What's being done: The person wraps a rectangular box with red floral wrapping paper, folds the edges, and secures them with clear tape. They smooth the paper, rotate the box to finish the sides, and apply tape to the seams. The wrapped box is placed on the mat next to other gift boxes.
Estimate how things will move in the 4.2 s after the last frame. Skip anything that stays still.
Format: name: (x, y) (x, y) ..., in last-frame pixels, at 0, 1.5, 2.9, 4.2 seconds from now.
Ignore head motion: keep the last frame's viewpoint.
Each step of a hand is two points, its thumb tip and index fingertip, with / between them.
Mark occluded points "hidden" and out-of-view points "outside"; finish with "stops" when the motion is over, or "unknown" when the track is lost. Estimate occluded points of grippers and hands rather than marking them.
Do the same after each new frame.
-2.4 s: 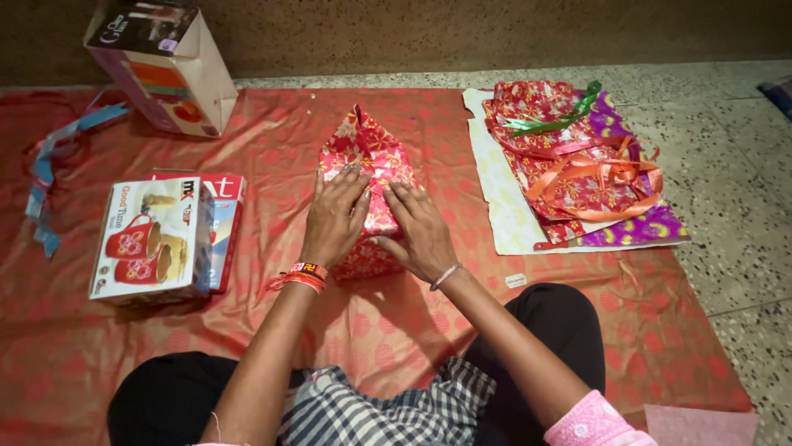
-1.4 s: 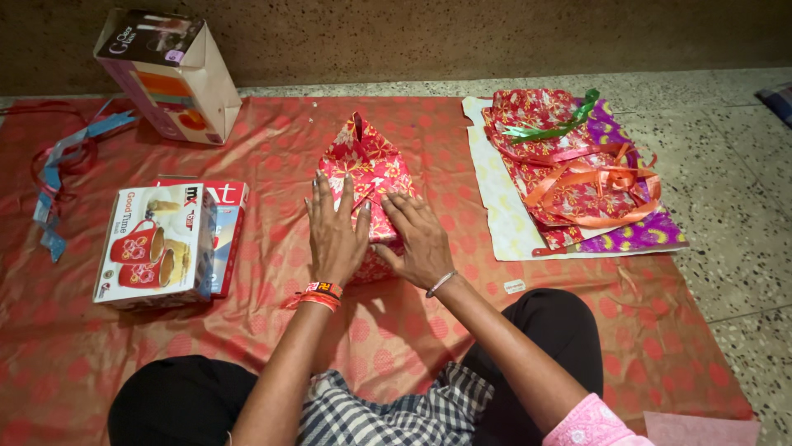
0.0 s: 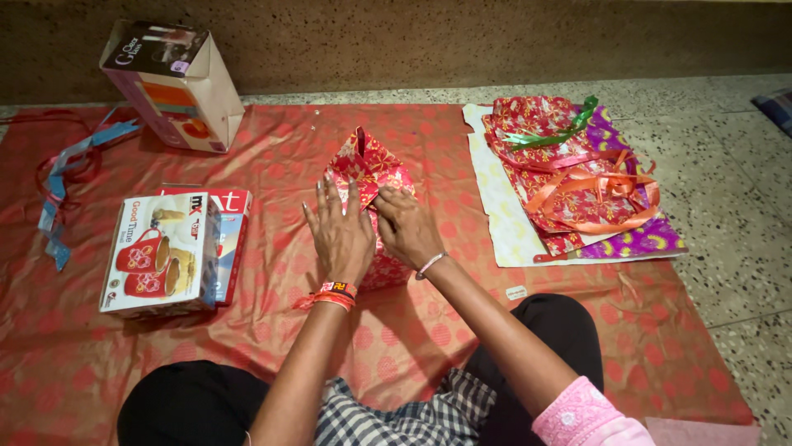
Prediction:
left hand: (363, 213)/(350, 181) (376, 216)/(363, 184) (351, 176)/(353, 157) (335, 134)/(335, 120)
right hand: (381, 215)/(377, 201) (392, 205)/(382, 194) (380, 218)/(355, 185) (373, 213)/(350, 185)

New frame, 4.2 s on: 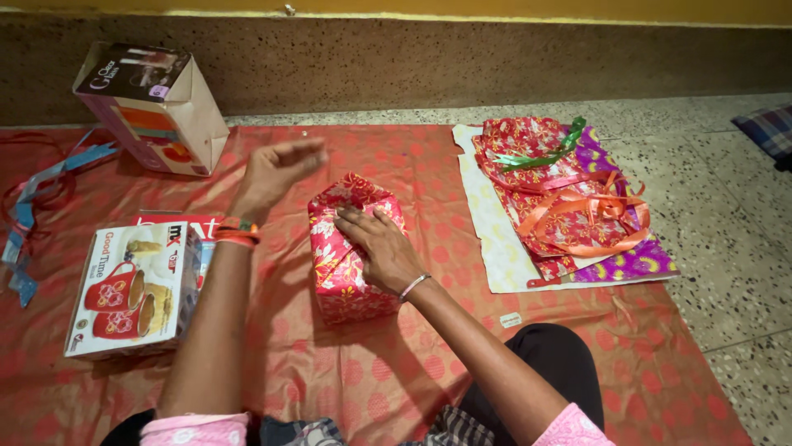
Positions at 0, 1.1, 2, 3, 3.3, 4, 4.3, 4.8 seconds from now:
left hand: (320, 164)/(320, 148) (365, 184)/(369, 182) (340, 172)/(331, 171) (357, 244)/(354, 210) (362, 250)/(354, 218) (362, 247)/(361, 224) (366, 250)/(363, 236) (339, 245)/(314, 215)
right hand: (360, 246)/(336, 217) (356, 246)/(341, 222) (364, 255)/(338, 223) (375, 221)/(381, 177) (352, 206)/(352, 184) (369, 207)/(366, 194) (373, 238)/(361, 223) (365, 240)/(358, 233)

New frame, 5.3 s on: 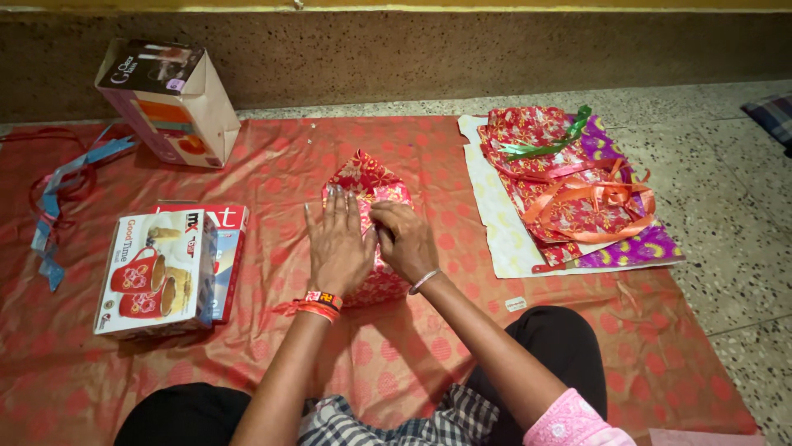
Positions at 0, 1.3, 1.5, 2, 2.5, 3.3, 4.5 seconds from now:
left hand: (371, 228)/(347, 193) (373, 231)/(360, 189) (368, 228)/(360, 188) (369, 226)/(363, 192) (374, 228)/(367, 192) (342, 209)/(327, 186) (350, 182)/(353, 178)
right hand: (380, 226)/(372, 213) (386, 249)/(387, 214) (387, 248)/(388, 213) (385, 251)/(381, 214) (385, 247)/(385, 210) (379, 233)/(373, 212) (372, 218)/(374, 212)

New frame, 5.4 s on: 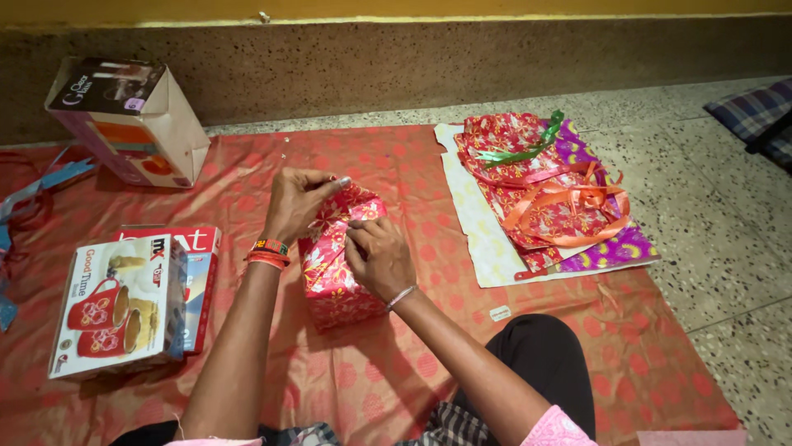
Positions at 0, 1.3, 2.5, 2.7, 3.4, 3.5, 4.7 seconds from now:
left hand: (341, 181)/(341, 183) (345, 249)/(344, 219) (352, 261)/(344, 249) (348, 255)/(349, 242) (343, 258)/(344, 221) (342, 258)/(345, 222) (343, 247)/(332, 216)
right hand: (347, 240)/(349, 233) (350, 243)/(349, 232) (344, 260)/(299, 226) (361, 255)/(322, 219) (394, 223)/(394, 196) (394, 212)/(394, 192) (360, 262)/(369, 217)

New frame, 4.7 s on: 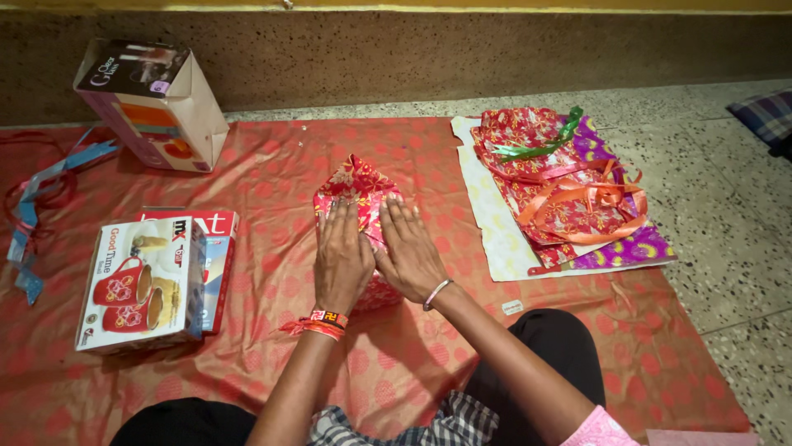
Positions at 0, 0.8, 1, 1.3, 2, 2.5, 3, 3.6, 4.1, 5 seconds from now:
left hand: (359, 232)/(349, 201) (367, 230)/(356, 203) (374, 233)/(361, 206) (376, 238)/(363, 212) (366, 253)/(371, 241) (334, 208)/(341, 195) (356, 192)/(354, 194) (359, 210)/(367, 200) (362, 222)/(370, 208) (364, 233)/(367, 222)
right hand: (376, 247)/(385, 203) (379, 243)/(368, 223) (393, 232)/(378, 204) (381, 233)/(363, 202) (368, 243)/(349, 209) (368, 235)/(353, 209) (376, 234)/(359, 207) (374, 236)/(366, 219) (372, 233)/(369, 224) (376, 227)/(368, 213)

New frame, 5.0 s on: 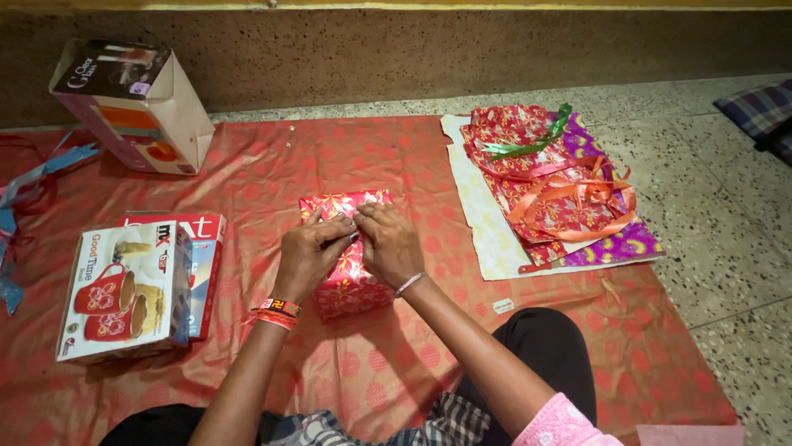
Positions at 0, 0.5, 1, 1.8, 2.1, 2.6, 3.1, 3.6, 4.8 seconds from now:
left hand: (352, 233)/(355, 222) (320, 195)/(317, 173) (346, 234)/(351, 204) (346, 239)/(345, 226) (340, 241)/(346, 226) (341, 234)/(341, 223) (342, 235)/(343, 225) (333, 233)/(348, 223) (307, 189)/(313, 203)
right hand: (365, 228)/(357, 213) (365, 229)/(359, 224) (367, 226)/(361, 220) (368, 212)/(374, 185) (381, 221)/(374, 190) (406, 254)/(401, 235) (379, 181)/(377, 190) (397, 201)/(395, 178) (365, 235)/(352, 224)

